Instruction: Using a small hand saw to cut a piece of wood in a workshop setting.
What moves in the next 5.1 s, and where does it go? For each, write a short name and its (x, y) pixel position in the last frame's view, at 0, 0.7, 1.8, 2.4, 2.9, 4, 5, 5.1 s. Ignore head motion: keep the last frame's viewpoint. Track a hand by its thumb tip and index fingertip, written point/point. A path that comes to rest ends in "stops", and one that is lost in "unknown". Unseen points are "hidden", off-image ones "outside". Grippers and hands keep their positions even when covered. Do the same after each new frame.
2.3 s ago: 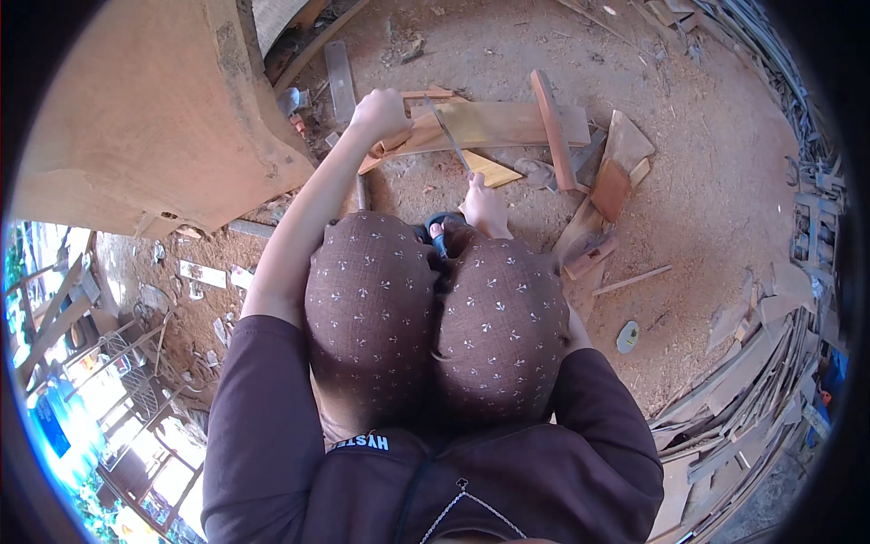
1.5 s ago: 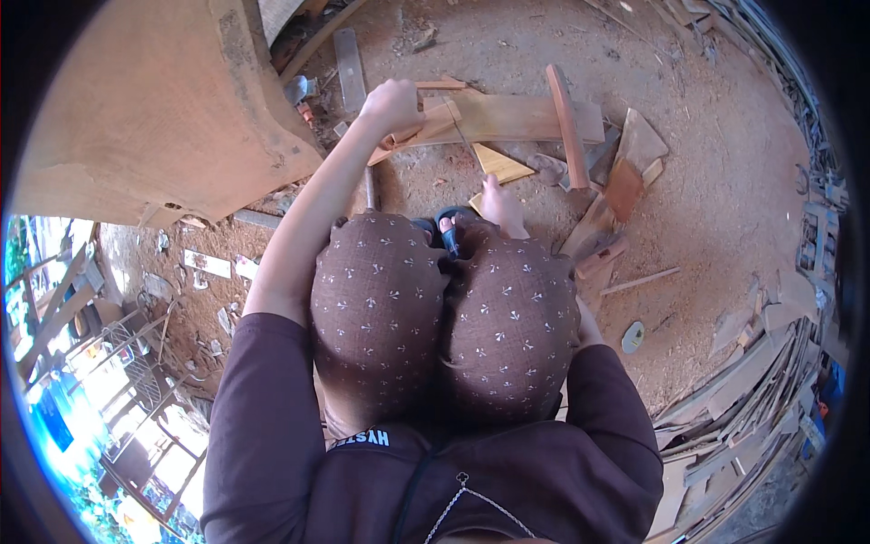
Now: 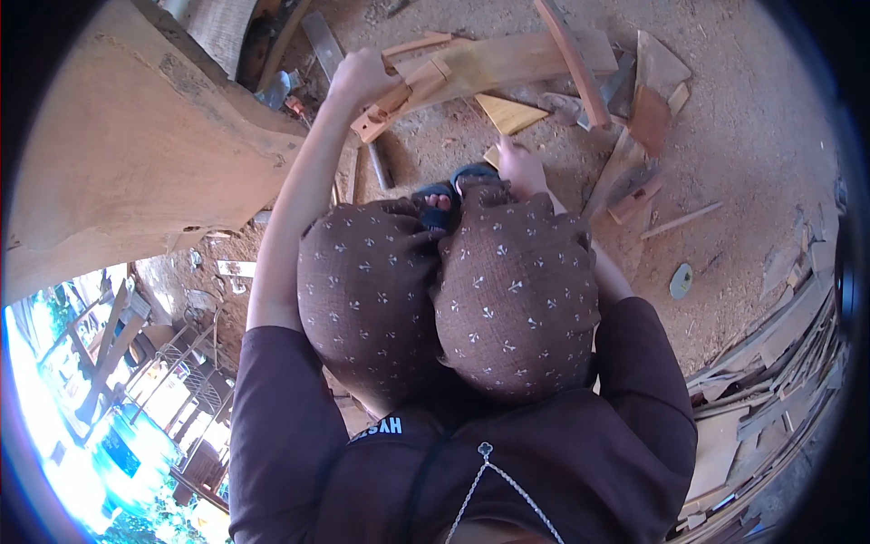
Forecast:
small hand saw: (477, 106) (460, 72) (457, 60) (462, 70) (464, 83) (483, 105) stops
left hand: (402, 81)/(379, 73) (417, 77)/(403, 66) (425, 70)/(414, 63) (422, 69)/(413, 61) (419, 75)/(409, 71) stops
right hand: (504, 156)/(504, 147) (482, 115)/(486, 111) (483, 106)/(487, 101) (482, 109)/(487, 106) (489, 124)/(492, 118) (507, 147)/(512, 142) (509, 152)/(514, 146) (518, 162)/(523, 157)

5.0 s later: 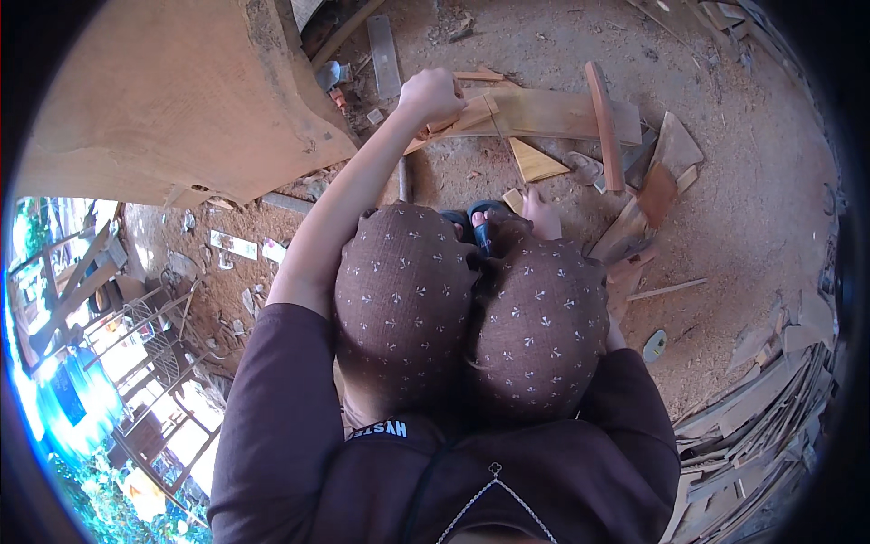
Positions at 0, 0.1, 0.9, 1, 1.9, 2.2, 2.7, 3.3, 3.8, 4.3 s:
small hand saw: (507, 152) (508, 150) (494, 103) (495, 105) (495, 105) (500, 121) (498, 111) (499, 118) (497, 110) (498, 108)
right hand: (521, 195)/(526, 190) (526, 205)/(531, 201) (507, 140)/(511, 138) (509, 142)/(513, 139) (509, 140)/(513, 139) (510, 160)/(513, 157) (509, 147)/(513, 145) (512, 159)/(513, 155) (509, 147)/(512, 143) (508, 141)/(512, 136)

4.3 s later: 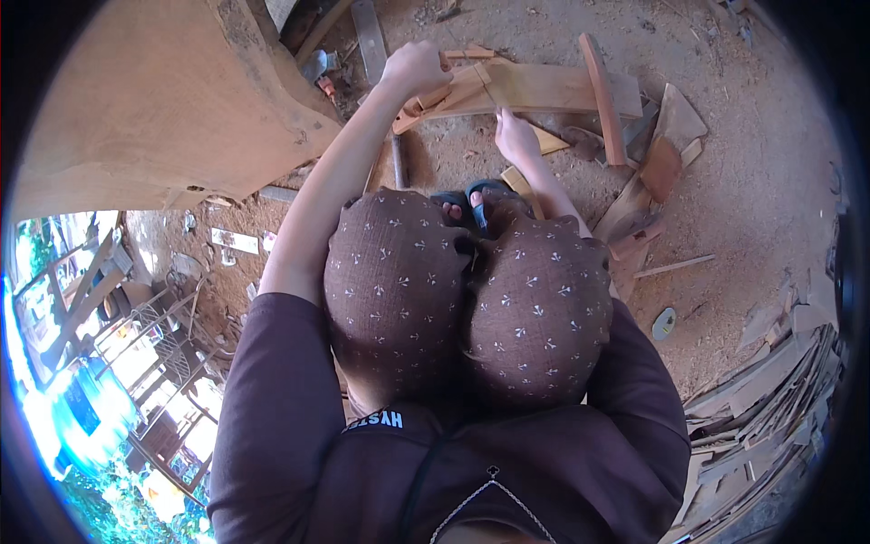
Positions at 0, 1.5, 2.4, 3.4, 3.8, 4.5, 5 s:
small hand saw: (485, 86) (501, 113) (494, 115) (488, 88) (486, 96) (482, 98) (483, 85)
right hand: (498, 119)/(502, 113) (506, 152)/(509, 147) (506, 154)/(511, 152) (498, 127)/(501, 122) (498, 140)/(502, 136) (494, 143)/(498, 137) (497, 126)/(500, 122)

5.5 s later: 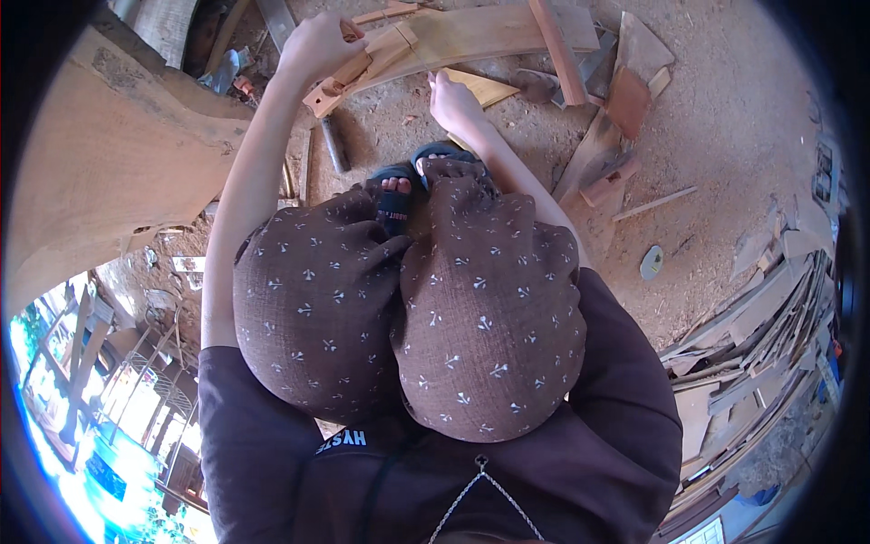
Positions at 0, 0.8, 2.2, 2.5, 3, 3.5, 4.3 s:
small hand saw: (413, 48) (436, 80) (407, 42) (448, 89) (446, 91) (435, 74) hidden
right hand: (435, 86)/(440, 83) (459, 127)/(463, 123) (442, 87)/(444, 83) (471, 136)/(474, 128) (468, 138)/(472, 134) (457, 120)/(460, 116) unknown

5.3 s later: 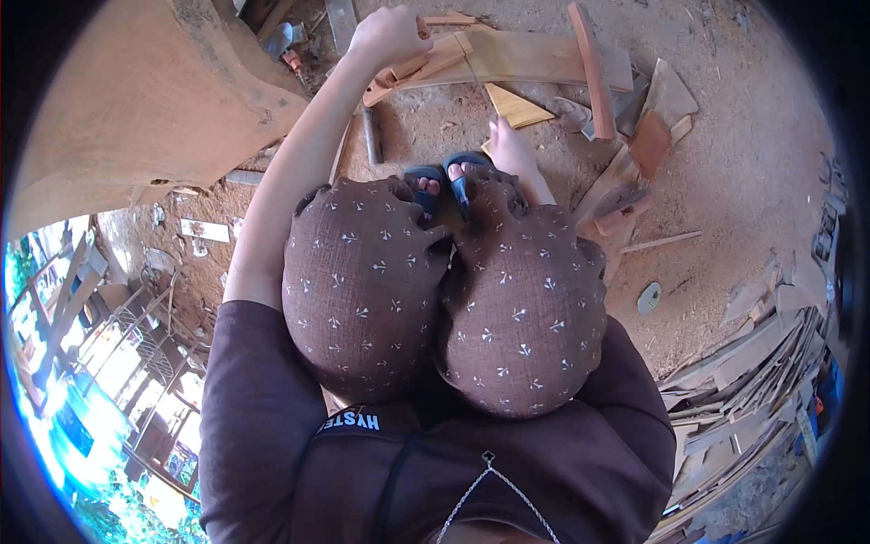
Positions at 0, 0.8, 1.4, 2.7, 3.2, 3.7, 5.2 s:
small hand saw: (477, 82) (469, 69) (480, 82) (481, 89) (482, 75) (469, 63) (474, 76)
right hand: (492, 123)/(495, 123) (482, 111)/(487, 115) (492, 127)/(497, 126) (495, 135)/(501, 139) (506, 110)/(511, 115) (479, 102)/(485, 107) (488, 119)/(495, 127)

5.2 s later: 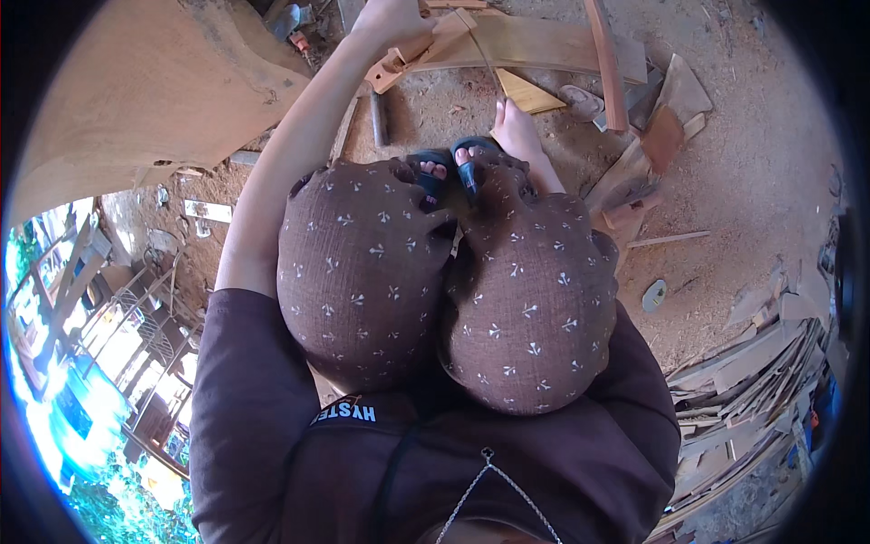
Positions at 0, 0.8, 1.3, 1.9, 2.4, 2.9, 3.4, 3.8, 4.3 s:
small hand saw: (485, 60) (484, 57) (482, 65) (480, 37) (479, 39) (487, 56) (484, 67) (493, 74) (484, 69)
right hand: (499, 104)/(505, 112) (498, 96)/(503, 101) (498, 111)/(502, 116) (495, 77)/(496, 78) (491, 78)/(494, 81) (507, 94)/(511, 102) (505, 113)/(508, 117) (507, 120)/(510, 122) (500, 112)/(504, 115)

